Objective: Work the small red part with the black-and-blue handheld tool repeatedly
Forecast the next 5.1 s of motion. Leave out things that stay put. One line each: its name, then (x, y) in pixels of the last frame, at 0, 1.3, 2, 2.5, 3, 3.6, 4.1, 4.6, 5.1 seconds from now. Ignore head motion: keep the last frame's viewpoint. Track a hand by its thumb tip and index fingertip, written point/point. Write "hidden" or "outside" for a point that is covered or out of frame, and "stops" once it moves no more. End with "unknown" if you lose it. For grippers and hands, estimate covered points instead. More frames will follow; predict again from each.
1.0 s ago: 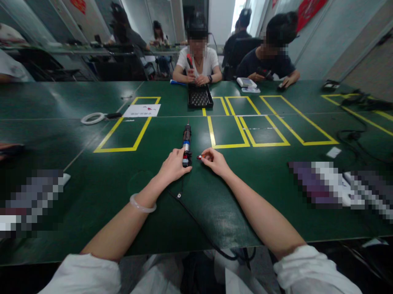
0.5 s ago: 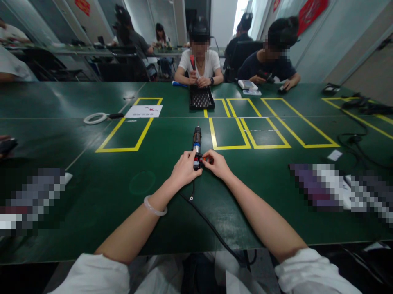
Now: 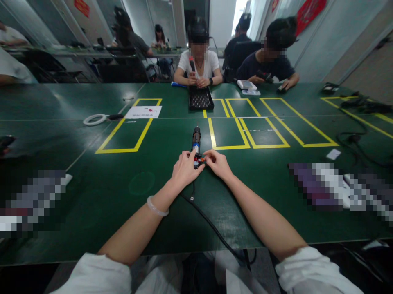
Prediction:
black-and-blue electric screwdriver: (196, 148) (111, 163) (87, 169) stops
left hand: (203, 166)/(197, 150) (116, 177)/(105, 168) (90, 185)/(83, 189) (154, 156)/(155, 155) (202, 158)/(200, 159) (201, 162)/(199, 161) (201, 166)/(199, 161) stops
right hand: (208, 160)/(203, 156) (207, 160)/(203, 160) (206, 161)/(202, 160) (206, 160)/(202, 160) (200, 164)/(200, 162) stops

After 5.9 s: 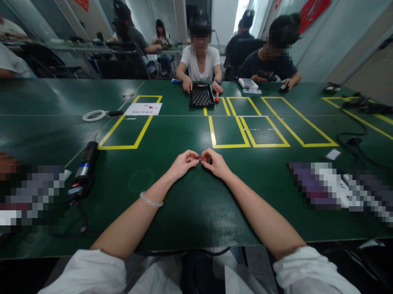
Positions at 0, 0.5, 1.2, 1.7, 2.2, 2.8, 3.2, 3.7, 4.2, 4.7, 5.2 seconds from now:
black-and-blue electric screwdriver: (84, 167) (84, 167) (84, 167) (83, 168) (81, 168) (150, 151) (189, 145) (195, 144) (195, 145) (197, 143) (197, 142)
left hand: (200, 162)/(198, 158) (200, 162)/(198, 158) (194, 165)/(195, 158) (94, 182)/(86, 167) (90, 189)/(84, 171) (158, 172)/(155, 154) (194, 167)/(192, 150) (198, 166)/(196, 148) (200, 166)/(197, 147) (203, 160)/(198, 147) (203, 157)/(197, 144)

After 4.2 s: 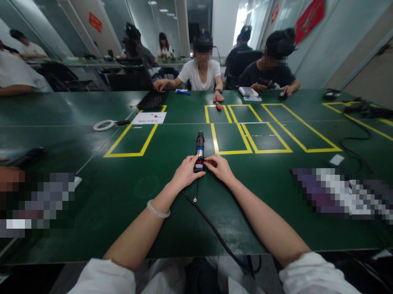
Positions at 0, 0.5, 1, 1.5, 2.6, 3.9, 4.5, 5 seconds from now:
black-and-blue electric screwdriver: (200, 153) (201, 150) (201, 150) (177, 153) (101, 169) (99, 171) stops
left hand: (204, 173)/(201, 154) (207, 166)/(201, 154) (207, 163)/(201, 151) (180, 167)/(173, 154) (104, 184)/(95, 183) (204, 163)/(206, 165) (203, 169)/(202, 166) (203, 169)/(201, 166)

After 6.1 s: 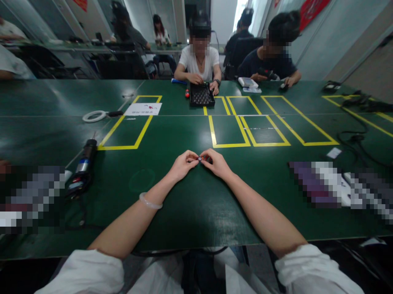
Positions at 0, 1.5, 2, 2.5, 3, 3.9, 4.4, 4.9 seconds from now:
black-and-blue electric screwdriver: (84, 164) (84, 164) (84, 164) (83, 165) (83, 165) (188, 145) (193, 145) (193, 146)

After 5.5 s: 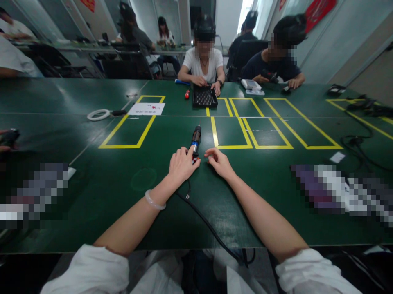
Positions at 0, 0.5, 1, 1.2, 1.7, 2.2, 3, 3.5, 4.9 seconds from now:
black-and-blue electric screwdriver: (195, 145) (140, 157) (101, 163) stops
left hand: (199, 159)/(194, 148) (139, 173)/(133, 159) (100, 179)/(95, 168) (102, 179)/(96, 176) (124, 164)/(122, 161) (204, 158)/(203, 157) (204, 161)/(203, 159) stops

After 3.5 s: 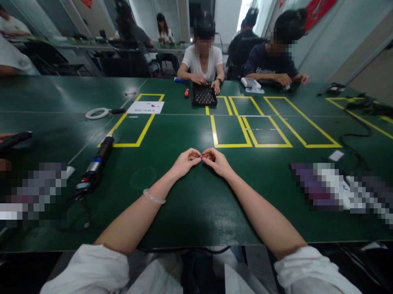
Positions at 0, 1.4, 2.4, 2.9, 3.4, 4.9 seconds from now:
black-and-blue electric screwdriver: (97, 162) (97, 162) (97, 162) (106, 161) (111, 160) (197, 146)
left hand: (203, 160)/(200, 157) (202, 157)/(201, 158) (182, 167)/(183, 153) unknown

